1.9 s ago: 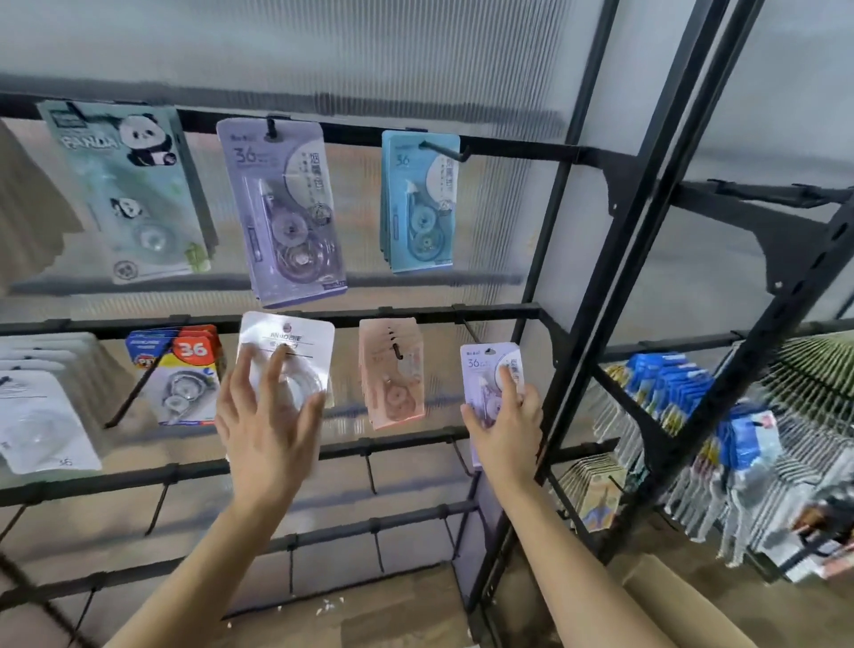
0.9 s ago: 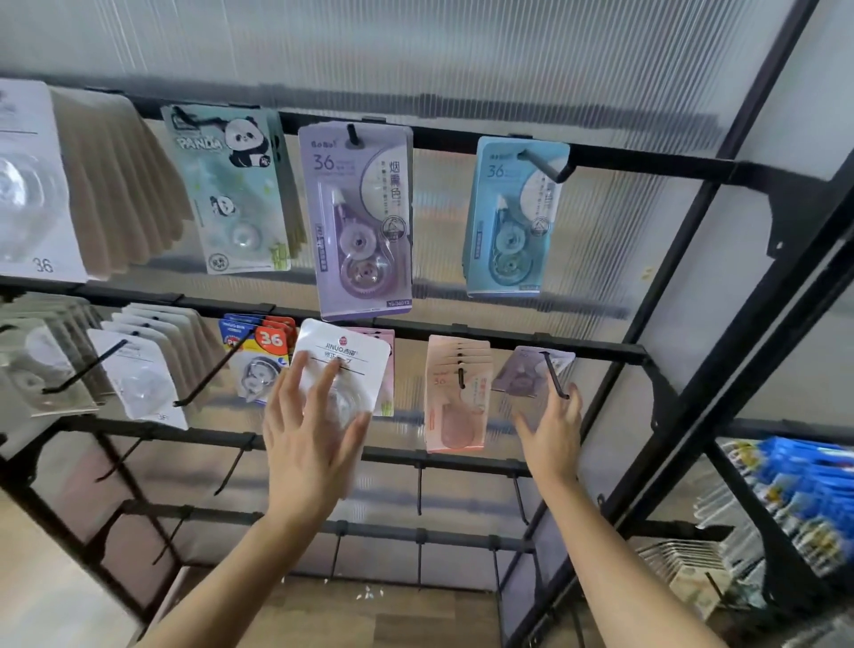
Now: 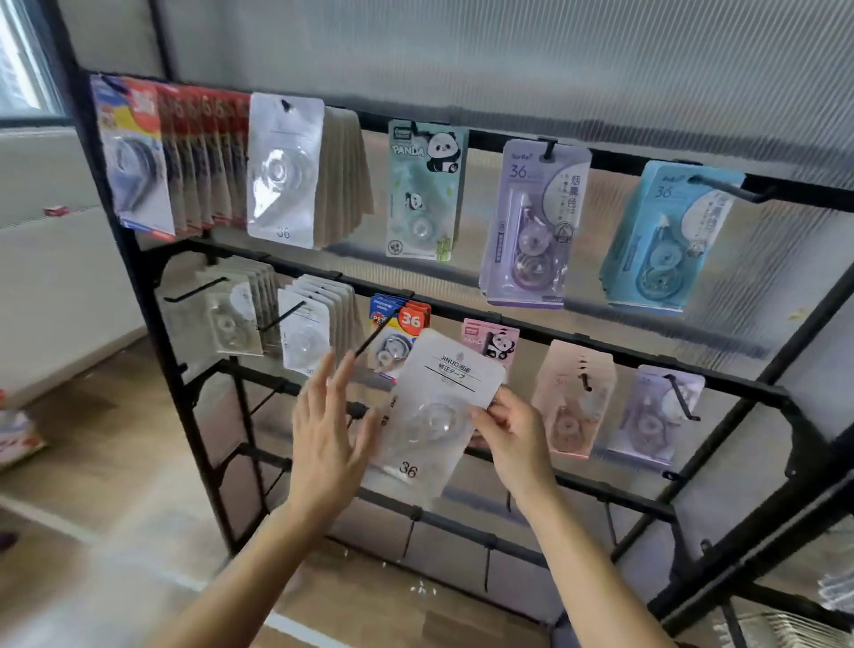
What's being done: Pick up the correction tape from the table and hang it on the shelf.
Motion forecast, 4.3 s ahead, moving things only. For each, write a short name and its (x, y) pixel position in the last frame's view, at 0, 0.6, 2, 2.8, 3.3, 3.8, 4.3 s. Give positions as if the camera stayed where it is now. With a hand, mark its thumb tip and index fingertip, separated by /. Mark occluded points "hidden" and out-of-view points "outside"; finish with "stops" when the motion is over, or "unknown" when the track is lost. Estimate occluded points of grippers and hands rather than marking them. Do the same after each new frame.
white correction tape pack: (435, 414) (243, 396) (294, 342) (301, 340) (301, 340) hidden hidden
left hand: (381, 403)/(355, 350) (177, 309)/(178, 281) (212, 285)/(211, 275) (99, 441)/(87, 388) outside unknown
right hand: (468, 409)/(465, 382) (274, 380)/(263, 362) (314, 330)/(321, 334) (210, 466)/(243, 418) outside unknown

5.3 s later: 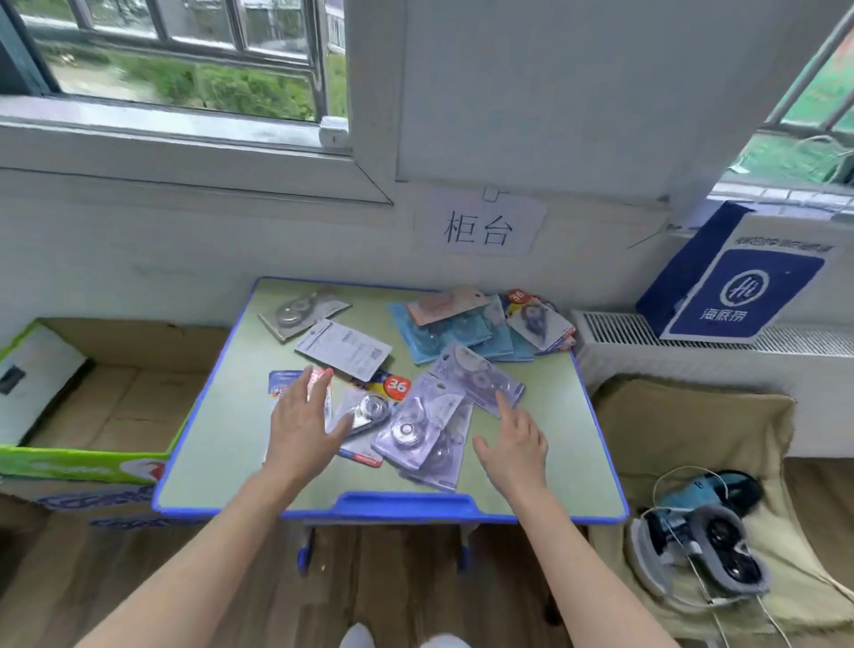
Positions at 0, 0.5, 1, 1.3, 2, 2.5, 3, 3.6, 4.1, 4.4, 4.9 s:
small purple correction tape pack: (478, 379) (478, 379) (469, 372) (470, 372) (499, 446) outside hidden hidden hidden hidden hidden
pink panda correction tape pack with white back: (343, 349) (343, 349) (336, 353) (337, 353) (341, 367) (451, 514) outside hidden hidden hidden hidden
left hand: (348, 411)/(326, 370) (373, 346)/(351, 323) (384, 345)/(363, 338) (386, 352)/(365, 341) (381, 397)/(374, 374) (480, 584)/(486, 541) outside unknown
right hand: (478, 430)/(504, 386) (458, 394)/(482, 354) (464, 385)/(475, 363) (466, 388)/(477, 365) (473, 482)/(508, 452) outside unknown

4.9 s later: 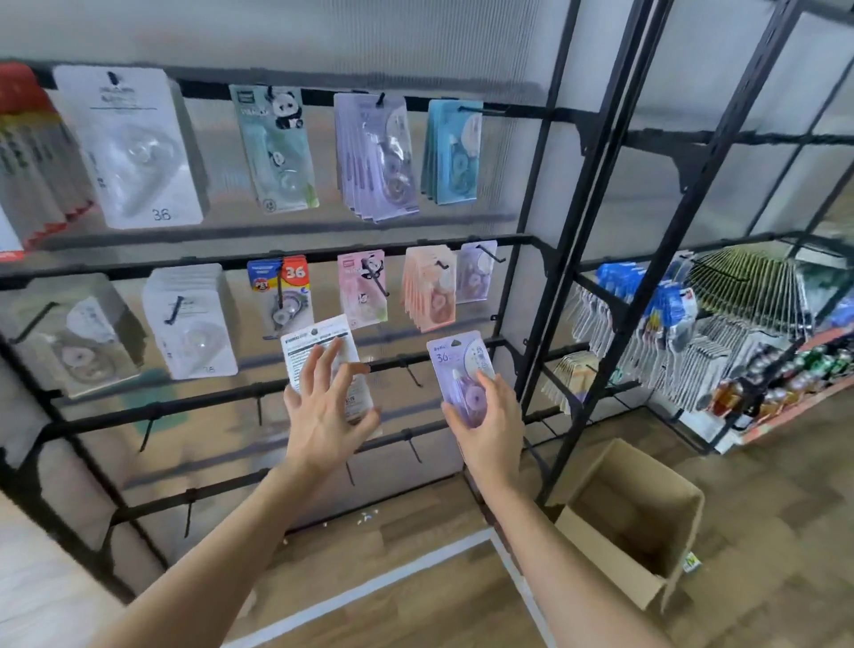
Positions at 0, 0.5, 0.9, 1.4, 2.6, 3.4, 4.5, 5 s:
small purple correction tape pack: (464, 378) (501, 303) (510, 285) (486, 270) (479, 271) stops
pink panda correction tape pack with white back: (328, 375) (387, 295) (417, 264) (430, 256) (487, 250) (472, 261) (397, 334) (393, 329)
left hand: (374, 410)/(363, 376) (425, 323)/(408, 302) (452, 290)/(432, 277) (459, 282)/(443, 264) (519, 252)/(472, 226) (437, 258)/(443, 247) (313, 312)/(290, 276) (315, 292)/(299, 263)
right hand: (443, 403)/(472, 375) (480, 316)/(506, 301) (495, 297)/(511, 282) (473, 284)/(495, 260) (486, 258)/(438, 262) (475, 282)/(470, 242) (399, 354)/(392, 338) (394, 348)/(393, 330)

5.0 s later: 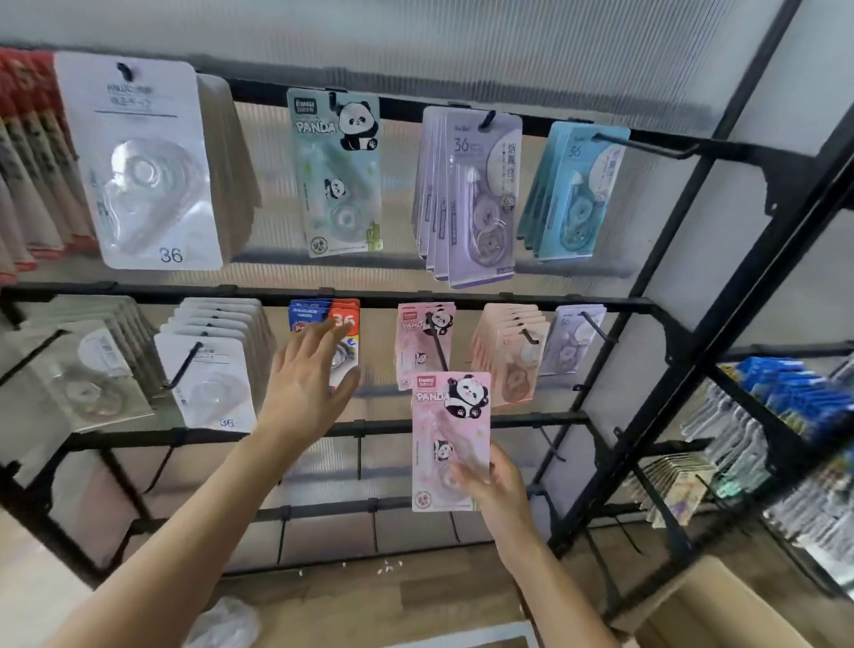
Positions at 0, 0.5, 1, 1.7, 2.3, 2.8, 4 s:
pink panda correction tape pack with white back: (451, 441) (434, 379) (428, 354) (434, 352) (434, 352) hidden hidden
left hand: (356, 365)/(344, 322) (349, 359)/(339, 331) (351, 348)/(335, 316) (335, 501)/(310, 428) outside unknown
right hand: (447, 464)/(450, 428) (429, 399)/(428, 398) (423, 368)/(431, 382) (415, 513)/(439, 458) outside unknown

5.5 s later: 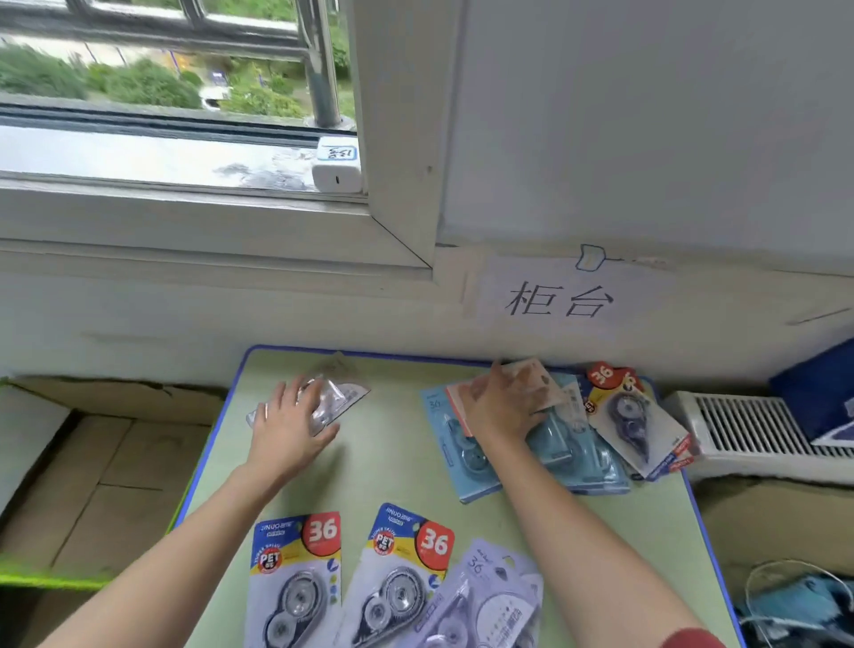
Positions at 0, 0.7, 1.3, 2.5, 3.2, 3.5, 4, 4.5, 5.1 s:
grey correction tape pack: (310, 399) (305, 389) (310, 412) outside hidden hidden hidden hidden hidden
peach correction tape pack: (507, 394) (495, 407) (488, 436) hidden hidden hidden hidden hidden hidden
left hand: (336, 418)/(319, 371) (339, 400)/(324, 378) (338, 429)/(326, 395) outside unknown
right hand: (464, 382)/(499, 361) (468, 427)/(505, 385) (468, 450)/(507, 401) outside unknown

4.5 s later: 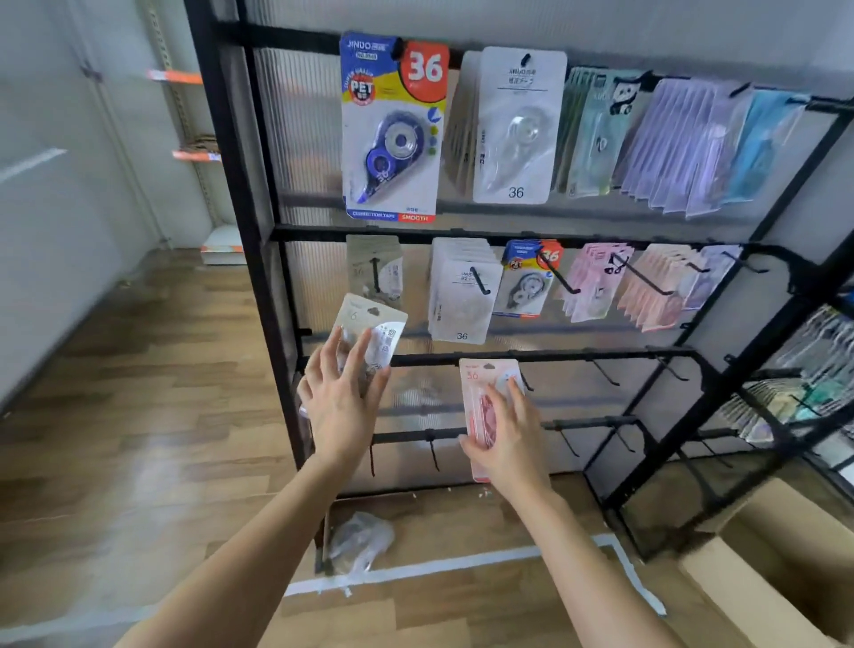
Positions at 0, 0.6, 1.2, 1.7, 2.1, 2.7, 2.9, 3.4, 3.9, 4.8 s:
grey correction tape pack: (356, 354) (365, 338) (363, 311) (371, 304) stops
peach correction tape pack: (492, 417) (554, 354) (534, 330) (550, 333) (643, 347) (784, 306) (792, 292) (763, 280) (758, 277) (776, 321)
left hand: (384, 367)/(368, 330) (409, 337)/(382, 314) (401, 305)/(371, 277) (409, 326)/(379, 287) (552, 358)/(558, 312) (688, 286)/(684, 250) (687, 273)/(683, 238) (663, 274)/(656, 245) (659, 271)/(653, 241) (519, 647)/(466, 582)
right hand: (459, 432)/(484, 379) (494, 392)/(498, 347) (483, 377)/(494, 332) (499, 381)/(514, 339) (578, 383)/(606, 346) (691, 341)/(718, 304) (690, 330)/(713, 291) (663, 326)/(686, 282) (655, 322)/(682, 271) (562, 574)/(544, 508)

